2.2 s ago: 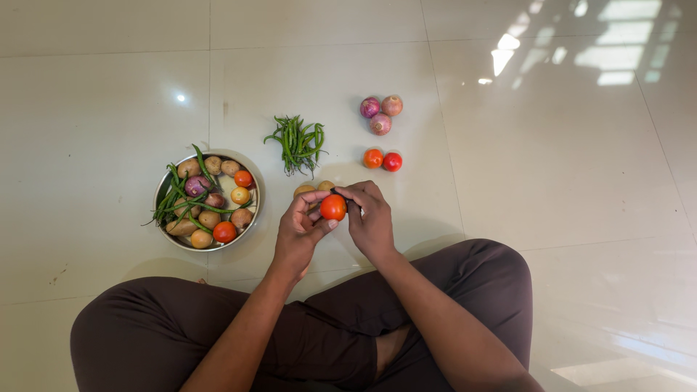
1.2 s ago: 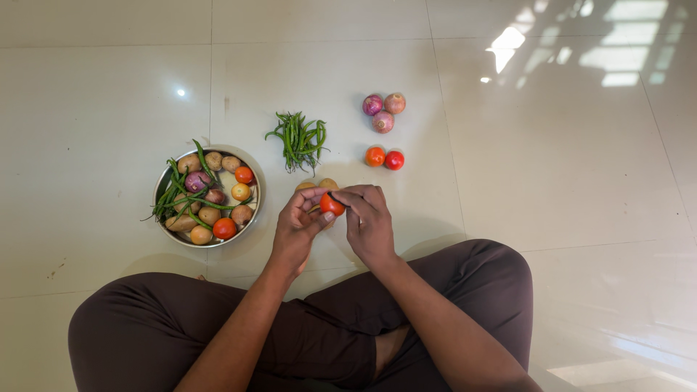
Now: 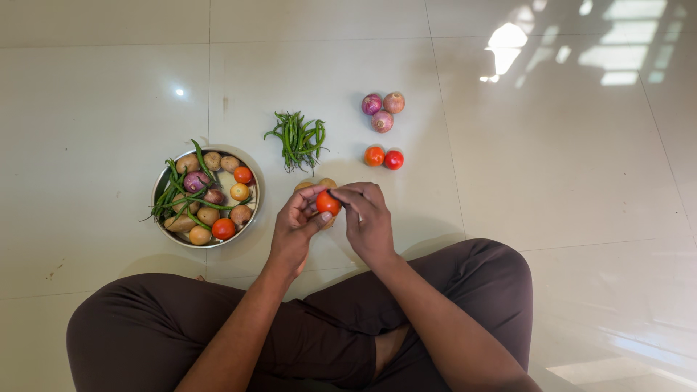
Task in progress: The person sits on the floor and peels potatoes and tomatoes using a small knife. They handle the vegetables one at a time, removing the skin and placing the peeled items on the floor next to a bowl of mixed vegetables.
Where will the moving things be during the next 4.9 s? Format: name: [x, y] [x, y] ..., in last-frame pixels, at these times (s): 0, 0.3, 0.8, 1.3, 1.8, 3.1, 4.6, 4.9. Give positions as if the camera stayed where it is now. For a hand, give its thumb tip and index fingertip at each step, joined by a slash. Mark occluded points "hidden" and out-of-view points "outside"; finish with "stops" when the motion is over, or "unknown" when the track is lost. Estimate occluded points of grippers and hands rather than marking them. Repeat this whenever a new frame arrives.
left hand: [331, 216]/[326, 189] [324, 210]/[314, 187] [327, 218]/[309, 192] [332, 223]/[320, 193] [332, 223]/[315, 198] [330, 217]/[320, 183] [329, 209]/[322, 187] [332, 217]/[320, 190]

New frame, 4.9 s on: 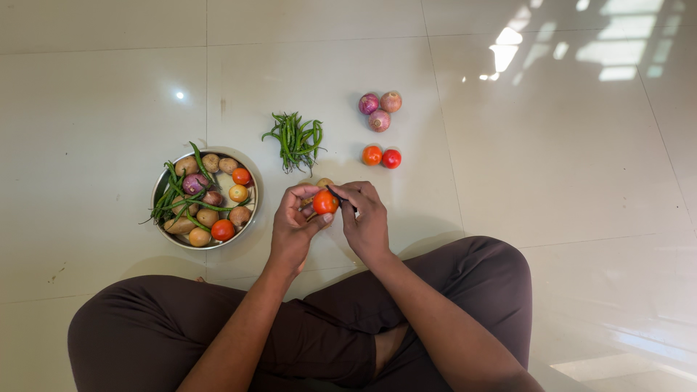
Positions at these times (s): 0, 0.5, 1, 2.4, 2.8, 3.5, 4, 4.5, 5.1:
small flat black piece: [337, 196] [317, 208] [331, 199] [342, 196] [329, 206] [325, 202] [339, 199] [334, 198] [329, 200]
left hand: [331, 217]/[319, 191] [330, 220]/[321, 192] [329, 213]/[321, 192] [330, 216]/[318, 196] [327, 208]/[319, 188] [326, 218]/[313, 192] [321, 205]/[314, 186] [332, 221]/[326, 192] [326, 214]/[315, 189]
right hand: [346, 202]/[333, 186] [336, 215]/[320, 203] [344, 206]/[330, 193] [345, 199]/[335, 183] [341, 214]/[327, 197] [340, 211]/[325, 195] [343, 204]/[335, 186] [349, 205]/[334, 193] [339, 209]/[329, 195]

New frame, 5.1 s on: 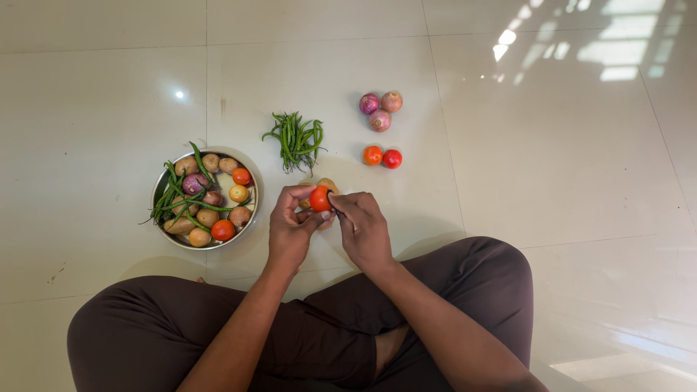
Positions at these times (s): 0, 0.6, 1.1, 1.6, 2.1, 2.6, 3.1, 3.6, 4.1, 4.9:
small flat black piece: [331, 200] [336, 199] [339, 207] [345, 200] [356, 194] [357, 194] [356, 194] [353, 196] [350, 201] [331, 207]
right hand: [342, 210]/[331, 196] [348, 204]/[333, 192] [347, 210]/[335, 193] [350, 201]/[337, 186] [360, 196]/[351, 179] [362, 196]/[352, 178] [359, 195]/[352, 180] [356, 195]/[349, 180] [350, 203]/[343, 187] [351, 212]/[333, 201]

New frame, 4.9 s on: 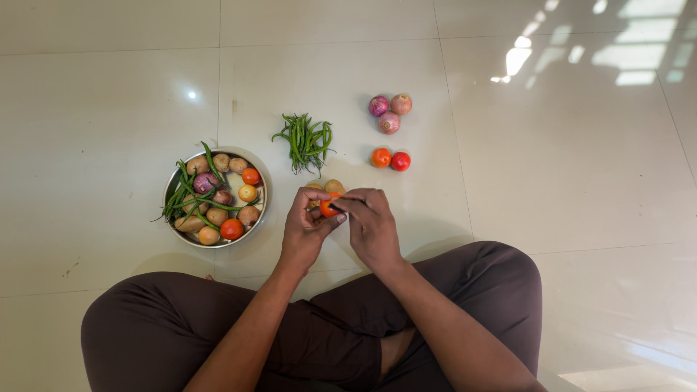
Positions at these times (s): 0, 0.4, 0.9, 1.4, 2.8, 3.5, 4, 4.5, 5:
small flat black piece: [337, 207] [335, 209] [356, 203] [355, 201] [355, 199] [350, 198] [342, 200] [329, 213] [327, 209]
right hand: [357, 212]/[339, 200] [355, 213]/[339, 203] [358, 202]/[346, 187] [361, 202]/[345, 190] [359, 198]/[345, 186] [357, 201]/[344, 187] [353, 205]/[340, 192] [346, 219]/[330, 208] [343, 222]/[328, 205]

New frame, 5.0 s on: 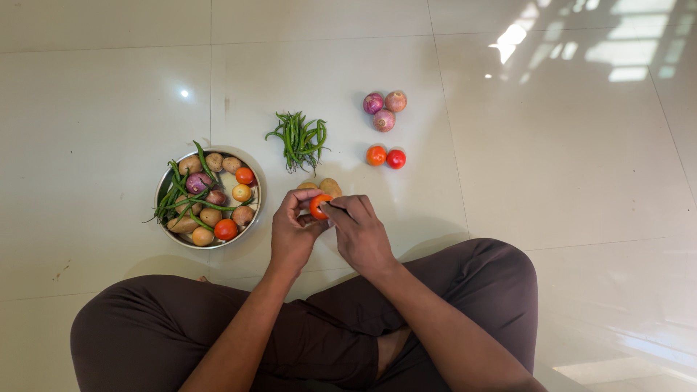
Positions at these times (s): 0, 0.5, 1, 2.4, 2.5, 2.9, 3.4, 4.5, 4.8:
red tomato: [320, 207] [317, 198] [324, 200] [333, 206] [325, 204] [334, 202] [331, 203] [332, 203] [308, 200]
small flat black piece: [323, 208] [328, 200] [336, 197] [341, 200] [330, 205] [349, 199] [346, 201] [347, 201] [350, 197]
left hand: [334, 220]/[322, 192] [327, 209]/[314, 188] [329, 212]/[324, 185] [337, 216]/[325, 200] [335, 214]/[323, 198] [329, 210]/[330, 182] [327, 208]/[325, 193] [333, 216]/[326, 188] [302, 199]/[301, 188]
right hand: [339, 221]/[324, 204] [342, 214]/[329, 194] [348, 207]/[335, 187] [354, 205]/[337, 191] [349, 211]/[332, 199] [354, 201]/[342, 184] [355, 204]/[340, 190] [353, 204]/[338, 185] [350, 195]/[348, 181]

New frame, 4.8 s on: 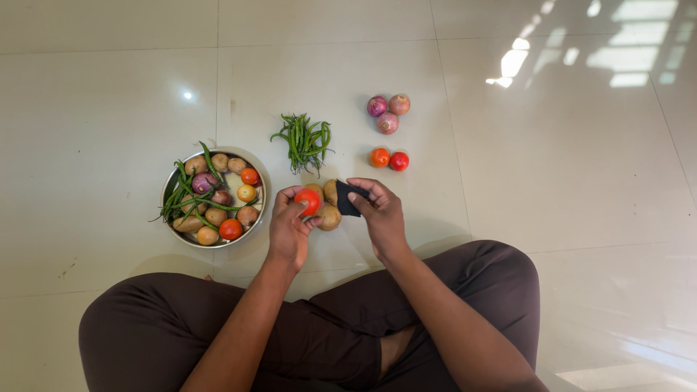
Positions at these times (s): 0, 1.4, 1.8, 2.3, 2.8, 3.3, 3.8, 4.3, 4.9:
red tomato: [308, 201] [317, 232] [318, 229] [310, 210] [312, 211] [334, 203] [332, 203] [325, 199] [326, 203]
small flat black piece: [351, 198] [353, 221] [363, 217] [351, 194] [343, 203] [360, 192] [341, 198] [328, 202] [326, 207]
left hand: [303, 201]/[301, 189] [344, 225]/[341, 222] [336, 220]/[336, 215] [321, 202]/[328, 189] [335, 206]/[333, 206] [336, 215]/[337, 188] [336, 216]/[334, 186] [334, 212]/[330, 180] [337, 218]/[330, 185]
right hand: [350, 196]/[348, 182] [355, 225]/[352, 215] [368, 212]/[374, 211] [354, 190]/[351, 185] [348, 200]/[345, 192] [356, 190]/[356, 180] [353, 203]/[342, 192] [346, 213]/[331, 200] [343, 215]/[328, 204]

